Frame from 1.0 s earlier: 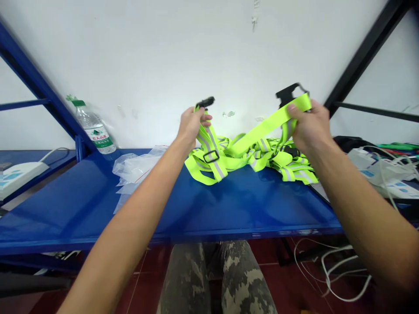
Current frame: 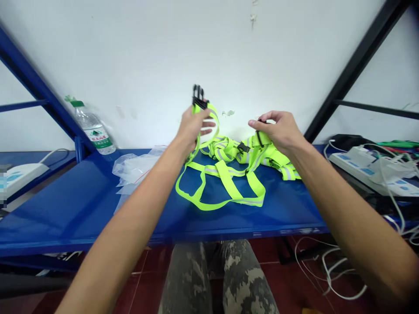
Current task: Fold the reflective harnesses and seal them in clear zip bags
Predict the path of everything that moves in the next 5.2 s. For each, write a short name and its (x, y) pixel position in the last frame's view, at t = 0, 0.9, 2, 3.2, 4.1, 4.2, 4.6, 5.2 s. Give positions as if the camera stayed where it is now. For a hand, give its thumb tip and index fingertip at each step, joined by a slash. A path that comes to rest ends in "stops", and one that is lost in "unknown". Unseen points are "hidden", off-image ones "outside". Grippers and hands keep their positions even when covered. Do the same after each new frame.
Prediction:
neon yellow reflective harness with black buckle: (226, 170) (228, 165) (240, 169) (235, 170) (231, 177) (231, 177) (229, 178) (230, 161)
left hand: (215, 108)/(208, 105) (238, 137)/(227, 122) (187, 97)/(187, 104) (215, 143)/(209, 156) (225, 159)/(222, 170) (225, 159)/(222, 170) (227, 161)/(220, 172) (213, 138)/(212, 142)
right hand: (249, 124)/(260, 124) (239, 134)/(241, 136) (306, 64)/(293, 77) (256, 144)/(256, 140) (238, 161)/(236, 159) (238, 161)/(235, 159) (235, 163)/(232, 161) (256, 159)/(269, 158)

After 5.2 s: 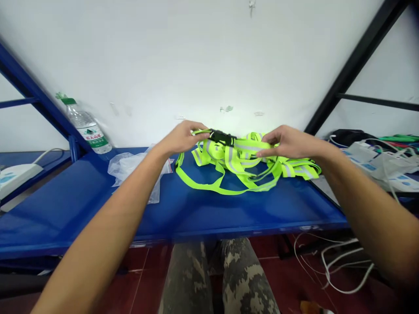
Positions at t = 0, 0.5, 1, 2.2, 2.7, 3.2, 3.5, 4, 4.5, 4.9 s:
neon yellow reflective harness with black buckle: (228, 159) (241, 144) (229, 150) (220, 151) (209, 138) (208, 150) (215, 150) (229, 145) (231, 134) (237, 115)
left hand: (210, 135)/(210, 139) (189, 118)/(187, 114) (179, 111)/(174, 102) (216, 77)/(207, 78) (138, 88)/(144, 94) (192, 78)/(186, 93) (220, 71)/(210, 68) (233, 115)/(238, 89) (221, 85)/(222, 83) (211, 67)/(207, 53)
right hand: (256, 157)/(268, 155) (293, 112)/(302, 102) (275, 113)/(283, 114) (240, 155)/(239, 150) (263, 161)/(267, 143) (240, 170)/(242, 163) (230, 144)/(232, 138) (241, 112)/(242, 100) (270, 109)/(276, 105) (285, 83)/(287, 87)

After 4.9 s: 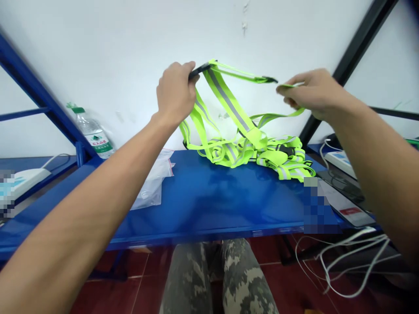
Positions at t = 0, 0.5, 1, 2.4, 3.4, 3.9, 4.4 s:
neon yellow reflective harness with black buckle: (232, 122) (221, 141) (219, 158) (232, 175) (236, 178) (225, 144) (222, 154)
left hand: (208, 83)/(205, 70) (216, 100)/(211, 102) (224, 117)/(222, 114) unknown
right hand: (275, 94)/(278, 97) (244, 131)/(252, 131) (227, 170)/(228, 164) (263, 126)/(265, 118) (263, 171)/(251, 162) (231, 127)/(234, 125) (227, 142)/(220, 126)

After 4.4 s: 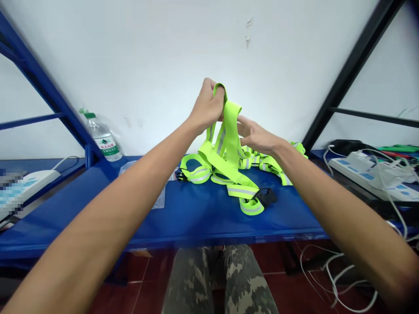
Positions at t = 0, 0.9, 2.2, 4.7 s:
neon yellow reflective harness with black buckle: (226, 159) (236, 157) (228, 134) (231, 151)
left hand: (225, 86)/(221, 91) (235, 127)/(236, 112) (210, 128)/(203, 112) (203, 115)/(192, 116)
right hand: (231, 148)/(225, 132) (239, 83)/(240, 89) (274, 90)/(275, 85) unknown

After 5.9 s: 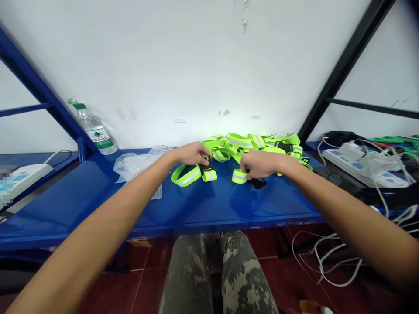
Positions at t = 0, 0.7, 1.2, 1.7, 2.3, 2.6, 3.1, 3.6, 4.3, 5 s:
left hand: (209, 165)/(212, 162) (221, 160)/(221, 158) (222, 162)/(223, 166) (221, 180)/(219, 168) (221, 183)/(219, 161) (222, 179)/(219, 160) (212, 158)/(212, 155) (211, 159)/(211, 155) (206, 160)/(204, 153) (201, 154)/(205, 149)
right hand: (251, 177)/(248, 176) (230, 145)/(236, 150) (231, 149)/(233, 155) (228, 155)/(230, 162) (225, 158)/(228, 164) (224, 159)/(228, 164) (226, 156)/(232, 162) (225, 163)/(229, 161) (223, 163)/(229, 161) (221, 164)/(227, 163)

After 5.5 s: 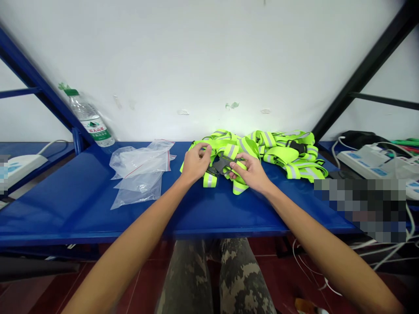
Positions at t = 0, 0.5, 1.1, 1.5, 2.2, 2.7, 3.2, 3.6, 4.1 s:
neon yellow reflective harness with black buckle: (221, 161) (225, 158) (226, 157) (228, 154) (226, 156) (225, 158) (224, 158) (228, 155) (232, 150)
left hand: (212, 148)/(211, 147) (220, 164)/(216, 144) (212, 161)/(219, 147) (213, 147)/(213, 148) (217, 148)/(217, 157) (221, 149)/(221, 158) (226, 165)/(233, 153) (220, 153)/(229, 146) (212, 134)/(219, 125)
right hand: (229, 163)/(235, 160) (238, 154)/(245, 152) (240, 154)/(244, 154) (250, 148)/(254, 147) (245, 151)/(251, 151) (239, 157)/(245, 158) (238, 159)/(245, 153) (235, 162)/(230, 148) (246, 150)/(254, 146)

